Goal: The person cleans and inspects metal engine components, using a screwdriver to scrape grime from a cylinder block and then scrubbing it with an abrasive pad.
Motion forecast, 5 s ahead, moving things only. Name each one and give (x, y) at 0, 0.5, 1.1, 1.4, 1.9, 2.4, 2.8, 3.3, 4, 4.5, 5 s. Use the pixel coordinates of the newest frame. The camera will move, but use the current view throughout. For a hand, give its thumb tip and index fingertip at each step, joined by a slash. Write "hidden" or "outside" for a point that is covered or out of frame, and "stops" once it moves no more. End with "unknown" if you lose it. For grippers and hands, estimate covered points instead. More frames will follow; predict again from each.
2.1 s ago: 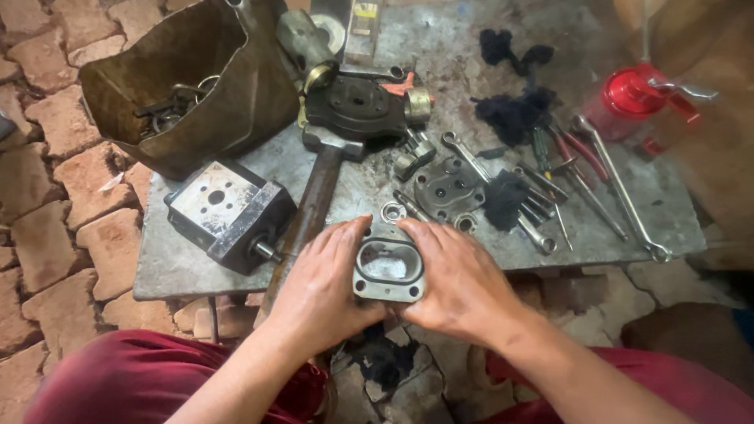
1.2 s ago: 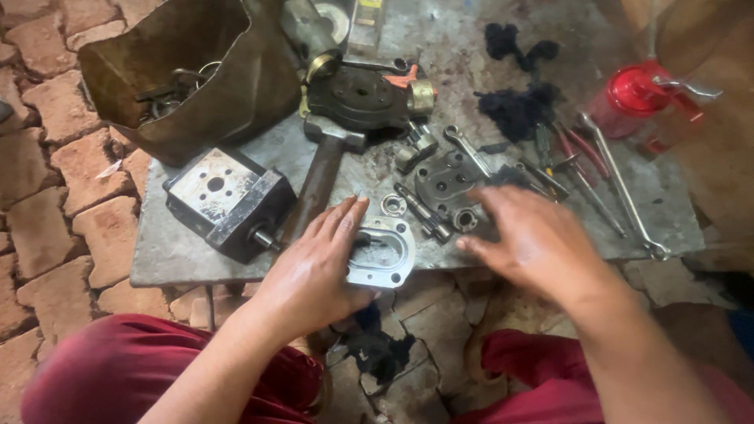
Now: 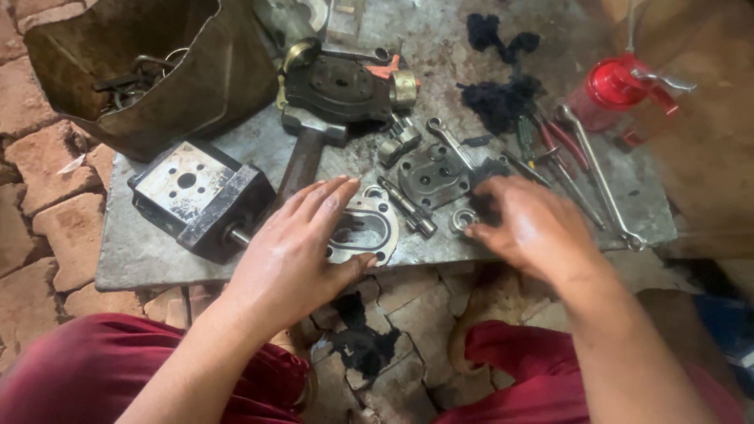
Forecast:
silver pump housing with oval bore: (362, 232) (359, 233) (361, 233) (361, 234) (356, 240) (351, 235) (346, 230) (340, 224) stops
round metal bushing: (391, 151) (391, 151) (391, 151) (391, 151) (382, 154) (360, 230) (355, 245) (373, 255) (386, 263) (388, 269) (388, 262)
round metal bushing: (406, 137) (406, 137) (406, 137) (406, 137) (409, 143) (402, 226) (402, 230) (417, 248) (416, 256) (419, 263) (417, 254)
left hand: (367, 262)/(350, 178) (368, 255)/(351, 176) (369, 256)/(351, 178) (366, 252)/(349, 173) (370, 240)/(346, 168) (421, 247)/(405, 174) (420, 253)/(410, 197) (405, 259)/(402, 212) (409, 275)/(401, 234) (412, 282)/(404, 244) (412, 274)/(410, 230)
right hand: (472, 235)/(485, 193) (414, 236)/(427, 195) (442, 179)/(450, 158) (437, 166)/(444, 129) (413, 162)/(416, 129) (420, 225)/(405, 199) (422, 225)/(410, 207) (396, 269)/(386, 216) (401, 279)/(407, 232) (407, 285)/(412, 246) (402, 276)/(406, 228)

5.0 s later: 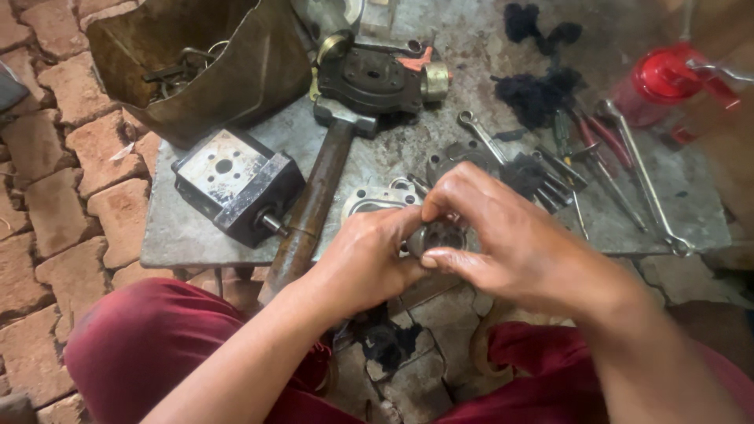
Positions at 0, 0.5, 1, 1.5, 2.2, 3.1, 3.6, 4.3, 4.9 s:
round metal bushing: (413, 241) (418, 231) (422, 236) (423, 236) (426, 223) (423, 209) (413, 191) (403, 186) (401, 183)
round metal bushing: (442, 238) (446, 231) (446, 231) (448, 234) (453, 227) stops
thin wire-like seal: hidden hidden hidden hidden hidden (494, 188) (455, 194) (443, 194) (446, 183)
left hand: (435, 263)/(435, 220) (431, 253)/(427, 217) (436, 255)/(426, 219) (438, 262)/(432, 219) (438, 249)/(437, 209) (437, 233)/(427, 192) (453, 215)/(443, 188) (445, 209)/(434, 183) (440, 200)/(429, 180)
right hand: (426, 262)/(432, 215) (425, 253)/(435, 223) (427, 255)/(434, 218) (429, 255)/(444, 227) (487, 227)/(503, 223) (485, 171)/(500, 163) (484, 166)/(493, 160) (461, 193)/(471, 183) (458, 205)/(465, 177)

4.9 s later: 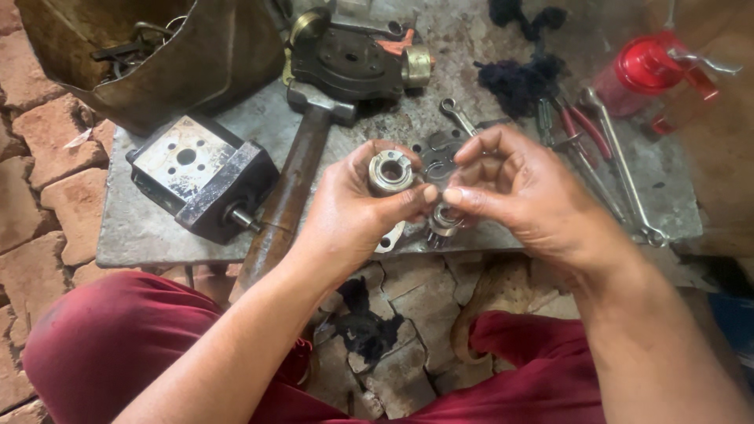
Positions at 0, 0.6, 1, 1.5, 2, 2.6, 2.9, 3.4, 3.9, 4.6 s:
round metal bushing: (390, 172) (359, 162) (358, 163) (361, 164) (364, 165) (374, 165) (371, 161) (373, 170) (384, 175) (429, 202)
round metal bushing: (444, 219) (444, 219) (444, 219) (444, 219) (444, 219) (444, 219) (420, 212) (440, 194) (477, 195) hidden
round metal bushing: (472, 206) (472, 206) (472, 206) (479, 192) (473, 204) hidden hidden hidden hidden hidden
thin wire-like seal: (439, 172) (442, 160) stops
left hand: (430, 189)/(419, 167) (400, 176)/(381, 156) (397, 176)/(380, 158) (400, 178)/(382, 157) (403, 176)/(385, 152) (413, 177)/(391, 145) (409, 172)/(386, 139) (409, 184)/(384, 151) (411, 189)/(391, 152) (462, 234)/(438, 167)
right hand: (449, 194)/(456, 164) (455, 172)/(463, 159) (501, 184)/(503, 167) (479, 215)/(489, 185) (477, 222)/(476, 182) (443, 239)/(451, 208) (422, 246)/(411, 190) (428, 221)/(424, 188) (472, 217)/(468, 177) (441, 245)/(438, 182)

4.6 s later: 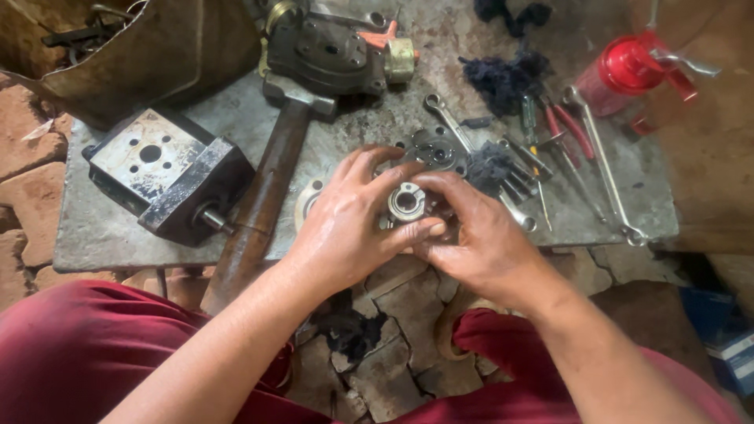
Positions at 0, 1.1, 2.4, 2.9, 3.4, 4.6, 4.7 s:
silver pump housing with oval bore: (313, 205) (313, 205) (347, 224) (348, 224) (345, 232) (331, 227) (329, 227)
round metal bushing: (406, 203) (440, 234) (450, 233) stops
left hand: (439, 234)/(416, 166) (367, 197)/(334, 134) (362, 214)/(334, 143) (336, 198)/(314, 150) (346, 280)/(339, 176) (332, 282)/(335, 170) (332, 284)/(333, 169)
right hand: (418, 246)/(416, 182) (444, 254)/(450, 226) (460, 185)/(467, 150) (448, 176)/(449, 146) (460, 184)/(465, 148) (581, 150)/(600, 110) (584, 149)/(603, 112)

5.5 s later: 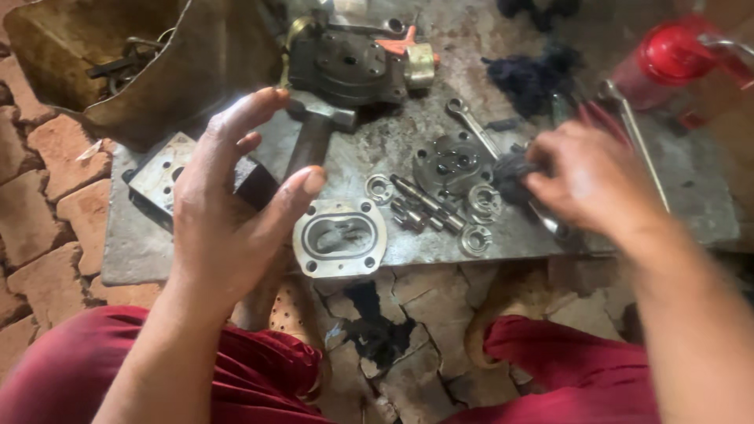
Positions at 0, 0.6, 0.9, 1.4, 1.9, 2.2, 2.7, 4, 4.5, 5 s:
dark grey abrasive pad: (514, 175) (660, 112) (557, 172) (544, 168) stops
green-handled screwdriver: (560, 112) (560, 112) (560, 112) (560, 112) (560, 112) (562, 151) hidden (391, 228) (370, 225) (366, 316)
left hand: (322, 175)/(270, 101) (360, 292)/(344, 161) (352, 285)/(341, 175) (349, 275)/(333, 159) (332, 282)/(323, 174) (331, 282)/(316, 182) (348, 280)/(326, 177) (356, 292)/(332, 191) (356, 295)/(329, 191) (355, 287)/(333, 193)
right hand: (530, 185)/(535, 157) (633, 115)/(664, 78) (561, 172)/(577, 134) (575, 210)/(588, 198) (577, 200)/(598, 194) (639, 176)/(634, 176) outside (417, 202)/(408, 215) (409, 208)/(403, 220) (379, 256)/(380, 251)

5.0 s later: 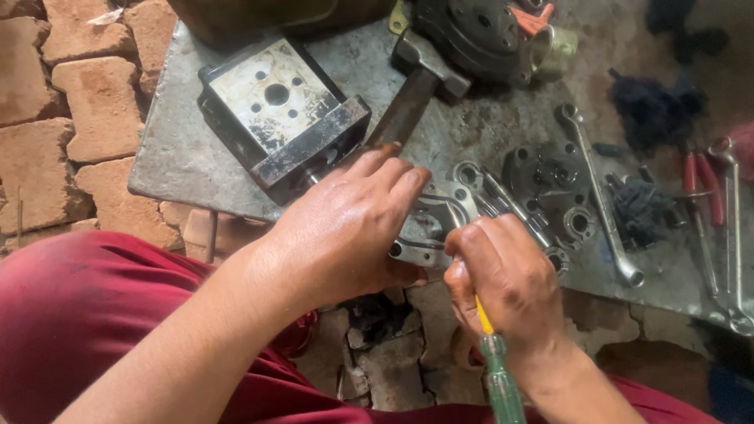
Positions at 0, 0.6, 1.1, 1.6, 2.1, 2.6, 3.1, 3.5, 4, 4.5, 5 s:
green-handled screwdriver: (492, 344) (593, 282) (508, 350) (539, 336) (589, 289) (509, 345) (616, 322) (603, 295) (585, 304) (554, 328) (549, 332)
left hand: (407, 277)/(416, 169) (400, 273)/(410, 162) (413, 264)/(420, 159) (402, 264)/(413, 154) (413, 269)/(416, 158) (417, 267)/(419, 160) (409, 278)/(421, 165) (405, 274)/(424, 162) (402, 271)/(422, 158) (399, 267)/(425, 157) (404, 270)/(427, 154)
right hand: (455, 256)/(456, 250) (485, 221)/(484, 234) (452, 244)/(462, 239) (503, 206)/(498, 208) (501, 214)/(490, 223) (454, 231)/(467, 232) (527, 210)/(518, 210) (507, 220)/(502, 219) (496, 222)/(495, 225) (482, 220)/(477, 220) (466, 225)/(472, 221)

